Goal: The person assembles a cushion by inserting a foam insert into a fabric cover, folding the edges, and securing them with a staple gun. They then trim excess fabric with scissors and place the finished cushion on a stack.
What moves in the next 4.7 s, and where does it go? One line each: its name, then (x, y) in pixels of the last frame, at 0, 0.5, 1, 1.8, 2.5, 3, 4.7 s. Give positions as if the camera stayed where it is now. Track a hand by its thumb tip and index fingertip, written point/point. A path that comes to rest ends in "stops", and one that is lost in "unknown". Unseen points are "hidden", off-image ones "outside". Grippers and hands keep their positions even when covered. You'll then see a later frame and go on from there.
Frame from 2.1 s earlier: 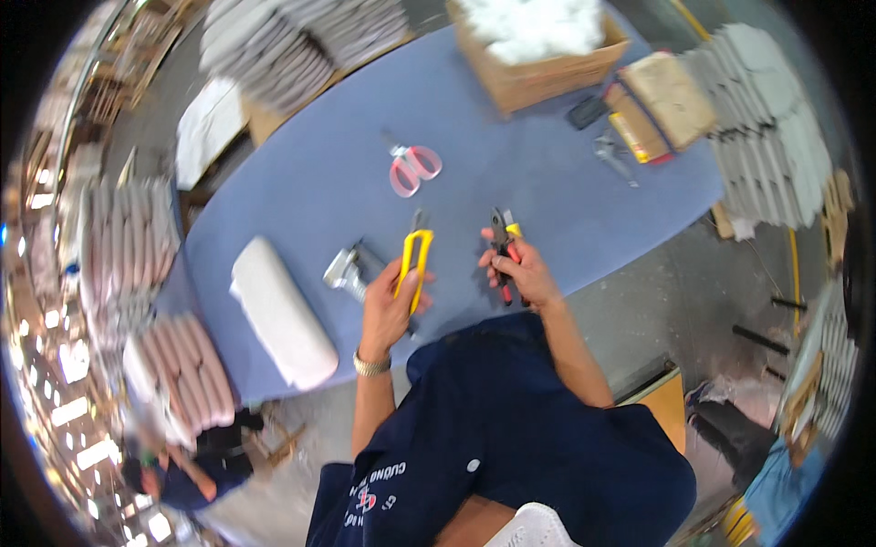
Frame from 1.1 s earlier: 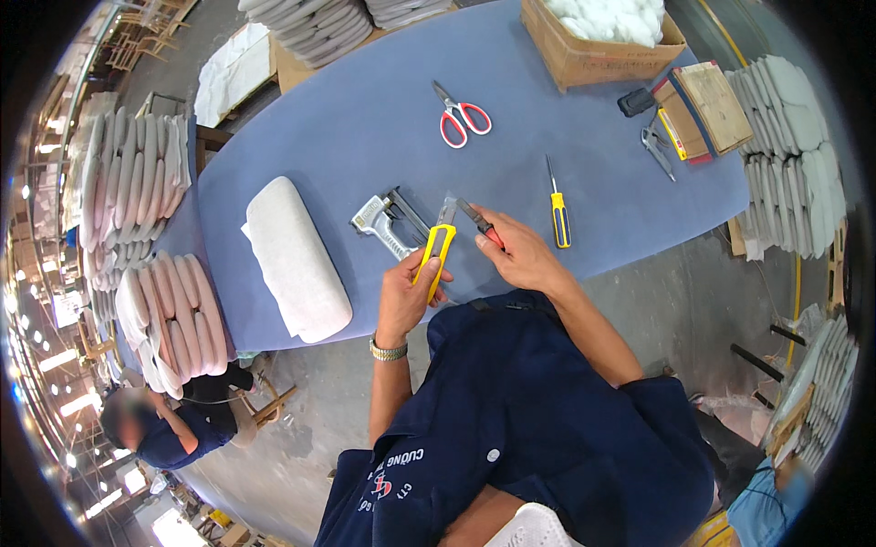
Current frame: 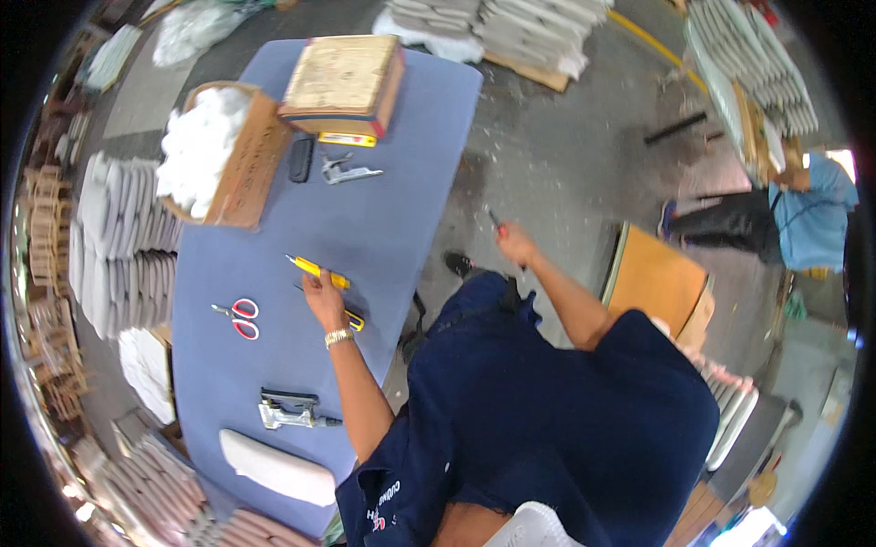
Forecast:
yellow utility knife: (318, 271) (332, 227) stops
red-handled pliers: (504, 235) (475, 163) (496, 217) (348, 191) stops
left hand: (322, 273)/(310, 270) (354, 339)/(336, 339) (508, 403)/(506, 404) (540, 401)/(540, 400) (587, 433)/(575, 434) (538, 517)/(539, 518) (342, 515)/(337, 498)
right hand: (495, 237)/(498, 236) (470, 166)/(470, 172) (486, 223)/(486, 225) (360, 305)/(338, 293) (371, 320)/(334, 309) (375, 321)/(339, 310) (290, 404)/(287, 391)

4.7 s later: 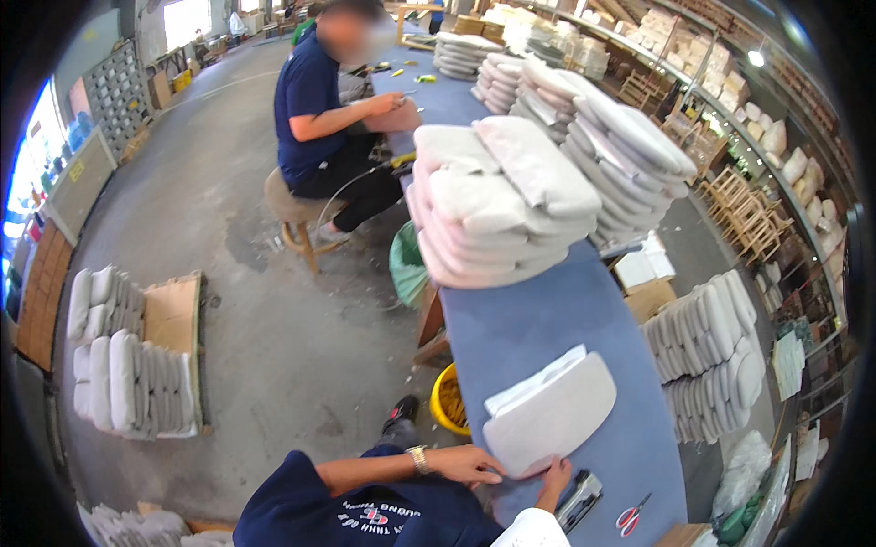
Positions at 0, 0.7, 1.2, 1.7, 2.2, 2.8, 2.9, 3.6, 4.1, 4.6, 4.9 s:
grey fabric cushion: (550, 414) (552, 404) (537, 412) (523, 410) (512, 416) (535, 450) (538, 454) (535, 460) (532, 464) (524, 450) (513, 448)
left hand: (497, 483)/(501, 476) (479, 455)/(523, 431) (497, 360)/(496, 345) (465, 374)/(456, 354) (433, 358)/(423, 386) (538, 469)/(562, 438) (560, 477)/(591, 448) (597, 444)/(601, 434) (592, 456)/(597, 448) (588, 463)/(591, 459) (589, 468)/(591, 462)
right hand: (553, 458)/(557, 458) (557, 430)/(564, 430) (603, 426)/(616, 416) (582, 448)/(590, 448) (601, 431)/(604, 421) (598, 449)/(609, 439) (599, 453)/(610, 441) (594, 453)/(602, 444) (595, 455)/(599, 453) (593, 467)/(597, 462) (593, 469)/(597, 463)

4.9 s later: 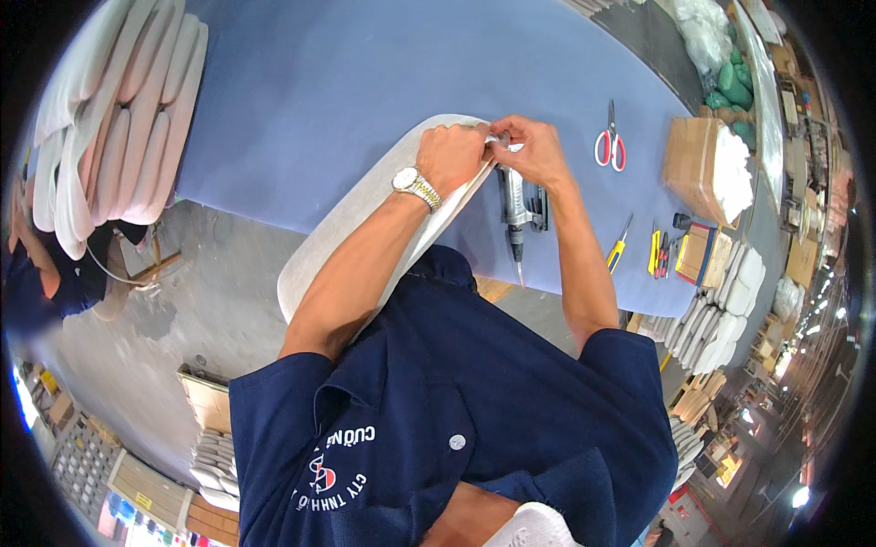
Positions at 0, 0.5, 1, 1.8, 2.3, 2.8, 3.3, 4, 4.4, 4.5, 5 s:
grey fabric cushion: (372, 226) (385, 221) (336, 194) (321, 177) (332, 181) (371, 240) (370, 219) (126, 93) hidden hidden (53, 171)
left hand: (485, 150)/(483, 137) (430, 136)/(425, 112) (250, 281)/(251, 257) (235, 245)/(241, 230) (241, 254)/(247, 239) (282, 276)/(290, 265) (276, 251)/(288, 238) (188, 318)/(181, 246) unknown
right hand: (492, 145)/(494, 130) (471, 128)/(477, 110) (447, 79)/(456, 72) (253, 237)/(242, 232) (251, 241)/(249, 235) (473, 105)/(475, 93) (454, 136)/(465, 112) unknown

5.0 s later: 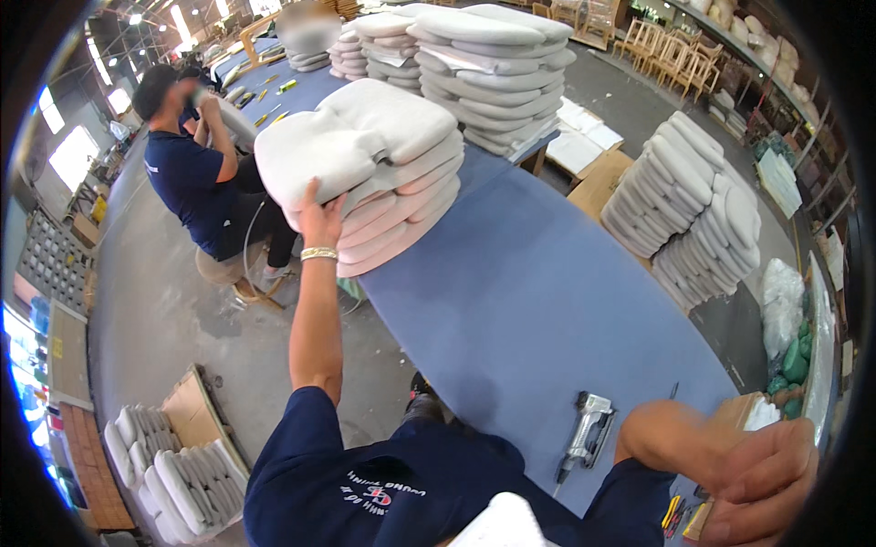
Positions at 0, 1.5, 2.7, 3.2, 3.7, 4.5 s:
grey fabric cushion: (475, 27) (471, 30) (599, 294) (605, 327) (585, 289) (570, 292)
silver pneumatic staple gun: (587, 431) (587, 431) (587, 431) (587, 431) (604, 421) (655, 466)
left hand: (314, 180)/(310, 180) (481, 310)/(479, 290) (524, 243)/(524, 222) (644, 259)/(638, 263) (657, 207)/(642, 220) (610, 202)/(606, 223)

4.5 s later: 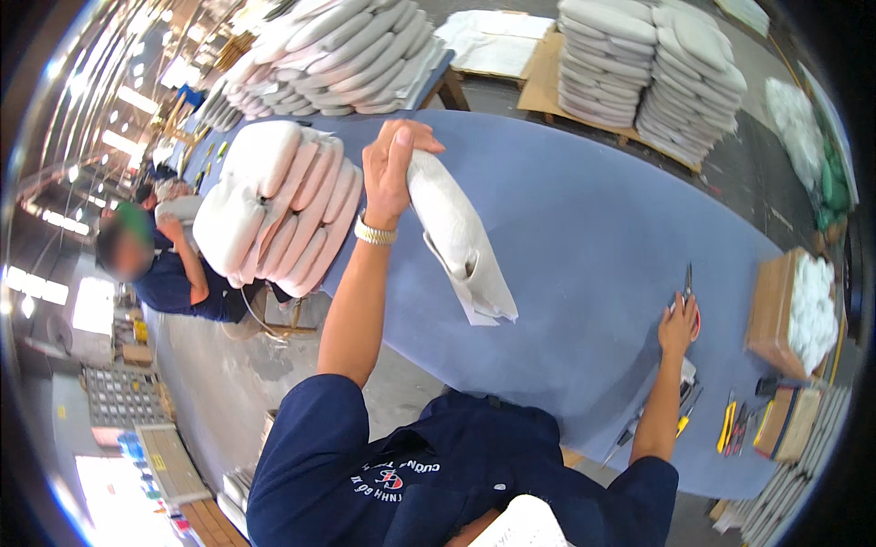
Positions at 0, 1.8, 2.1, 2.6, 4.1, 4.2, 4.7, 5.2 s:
grey fabric cushion: (456, 232) (432, 298) (453, 270) (583, 263) (598, 267) (604, 265) (617, 249) (625, 281)
left hand: (403, 130)/(436, 145) (415, 229)/(397, 247) (450, 240)/(420, 217) (541, 306)/(515, 270) (564, 320)/(545, 255) (584, 309)/(565, 244) (608, 298)/(595, 230) (591, 301)/(600, 266)
right hand: (667, 312)/(680, 293) (427, 266)/(431, 229) (504, 182)/(493, 195) (708, 203)/(677, 207) (671, 205)/(641, 202) (678, 187)/(644, 185) (670, 138)/(642, 151) (709, 180)/(674, 188)

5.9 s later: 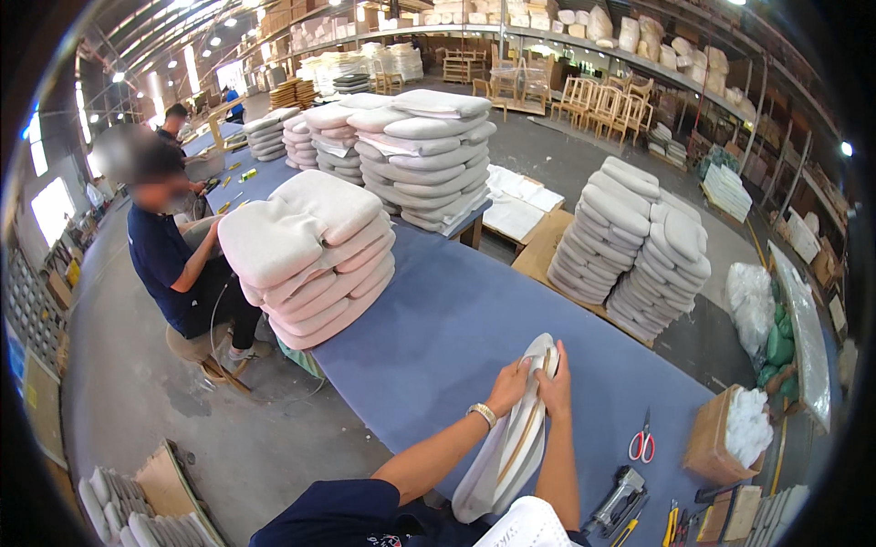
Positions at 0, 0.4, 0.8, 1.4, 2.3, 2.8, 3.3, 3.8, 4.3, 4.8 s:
grey fabric cushion: (506, 435) (497, 418) (506, 409) (519, 387) (509, 381) (518, 360) (531, 367) (554, 392) (560, 388) (562, 387)
silver pneumatic staple gun: (619, 502) (619, 502) (619, 502) (619, 502) (619, 502) (619, 502) (619, 502) (619, 502) (621, 504) (638, 388)
left hand: (528, 357)/(529, 355) (504, 341)/(510, 346) (515, 336)/(517, 334) (533, 315)/(547, 329) (516, 320)/(520, 323) (506, 330)/(521, 341) (522, 340)/(535, 351) (577, 353)/(584, 341) (581, 364)/(584, 342) (580, 371)/(587, 341)
right hand: (539, 362)/(556, 336) (527, 346)/(535, 339) (528, 328)/(530, 328) (543, 323)/(541, 329) (536, 320)/(530, 329) (535, 331)/(531, 341) (558, 346)/(553, 356) (581, 381)/(580, 382) (615, 509)/(640, 497) (624, 406)/(633, 386)

